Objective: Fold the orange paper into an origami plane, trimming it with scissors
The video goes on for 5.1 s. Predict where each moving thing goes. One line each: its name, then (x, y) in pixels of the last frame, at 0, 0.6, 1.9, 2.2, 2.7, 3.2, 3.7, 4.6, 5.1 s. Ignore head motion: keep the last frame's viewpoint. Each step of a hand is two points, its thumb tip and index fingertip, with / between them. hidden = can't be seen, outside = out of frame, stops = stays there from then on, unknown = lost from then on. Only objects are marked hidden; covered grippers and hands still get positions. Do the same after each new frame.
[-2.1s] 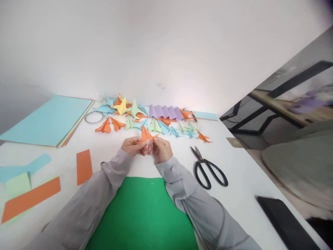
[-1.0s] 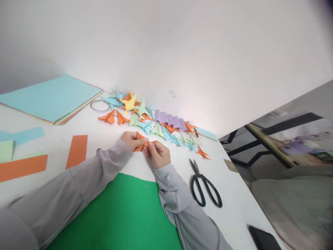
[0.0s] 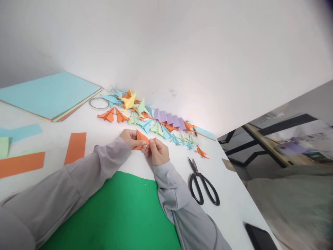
left hand: (149, 145)/(146, 142) (147, 145)/(145, 142) (149, 144)/(147, 137) (150, 142)/(148, 138) (150, 145)/(146, 142) (150, 137)/(146, 138) (147, 129)/(147, 139) (151, 144)/(147, 141) (153, 147)/(148, 143)
right hand: (151, 139)/(148, 150) (149, 139)/(147, 149) (150, 139)/(148, 148) (151, 139)/(148, 147) (148, 140)/(147, 149) (149, 139)/(148, 152) (144, 141)/(146, 155) (151, 136)/(147, 150) (151, 136)/(147, 152)

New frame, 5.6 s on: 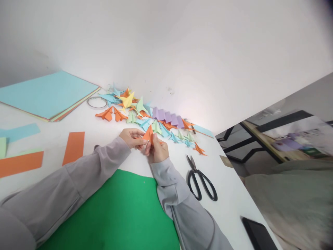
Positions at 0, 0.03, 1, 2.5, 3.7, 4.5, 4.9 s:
left hand: (150, 142)/(145, 137) (150, 141)/(145, 136) (146, 134)/(142, 126) (146, 142)/(146, 138) (146, 139)/(145, 137) (148, 144)/(148, 135) (148, 145)/(149, 135)
right hand: (154, 133)/(147, 148) (155, 132)/(147, 147) (149, 139)/(151, 134) (148, 141)/(148, 136) (147, 140)/(149, 136) (149, 142)/(151, 136) (149, 141)/(151, 137)

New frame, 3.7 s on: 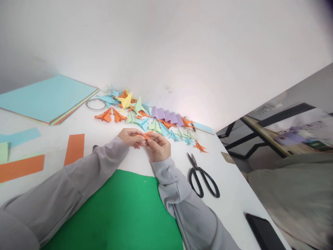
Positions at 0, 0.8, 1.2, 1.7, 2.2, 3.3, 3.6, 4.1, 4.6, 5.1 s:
left hand: (146, 139)/(145, 137) (148, 144)/(147, 135) (148, 145)/(148, 135) (149, 143)/(147, 138) (145, 140)/(144, 137) (145, 137)/(143, 134) (145, 137)/(142, 134) (145, 136)/(144, 131) (145, 134)/(140, 124) (143, 133)/(143, 133)

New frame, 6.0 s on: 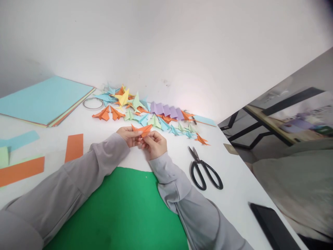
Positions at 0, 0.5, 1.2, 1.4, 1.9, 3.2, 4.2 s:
left hand: (142, 132)/(144, 134) (145, 132)/(143, 133) (144, 132)/(142, 133) (144, 132)/(142, 133) (145, 133)/(142, 133) (147, 137)/(142, 133) (146, 135)/(142, 132)

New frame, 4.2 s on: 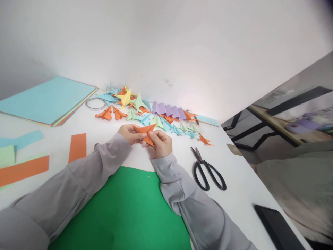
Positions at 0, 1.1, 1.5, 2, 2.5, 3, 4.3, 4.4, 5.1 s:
orange origami plane: (146, 132) (144, 129) (142, 127) (146, 134) (150, 136) (151, 136) (146, 131) (145, 129) (144, 128)
left hand: (149, 135)/(144, 132) (148, 132)/(142, 132) (147, 129)/(140, 130) (150, 139)/(146, 133) (151, 143)/(148, 137) (152, 142)/(148, 133) (148, 137)/(143, 130) (148, 137)/(143, 130) (144, 128)/(139, 127)
right hand: (149, 131)/(149, 136) (142, 135)/(144, 140) (144, 131)/(145, 143) (149, 130)/(146, 141) (147, 131)/(145, 144) (153, 127)/(148, 143) (152, 129)/(149, 137) (149, 131)/(149, 136) (146, 133)/(149, 130)

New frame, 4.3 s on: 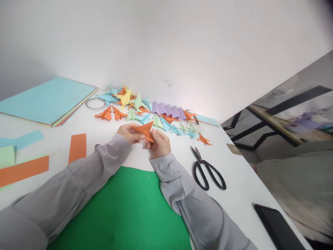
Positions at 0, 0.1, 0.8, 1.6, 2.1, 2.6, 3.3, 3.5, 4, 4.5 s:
left hand: (148, 137)/(143, 130) (148, 137)/(143, 129) (144, 128)/(138, 127) (145, 131)/(143, 129) (145, 132)/(140, 127) (145, 133)/(141, 127) (147, 138)/(145, 129) (147, 138)/(144, 130) (148, 134)/(143, 130) (147, 133)/(143, 130)
right hand: (152, 129)/(149, 137) (148, 131)/(149, 136) (146, 133)/(149, 130) (146, 135)/(146, 132) (151, 133)/(148, 132) (148, 131)/(149, 136) (146, 132)/(146, 138) (146, 132)/(147, 139) stops

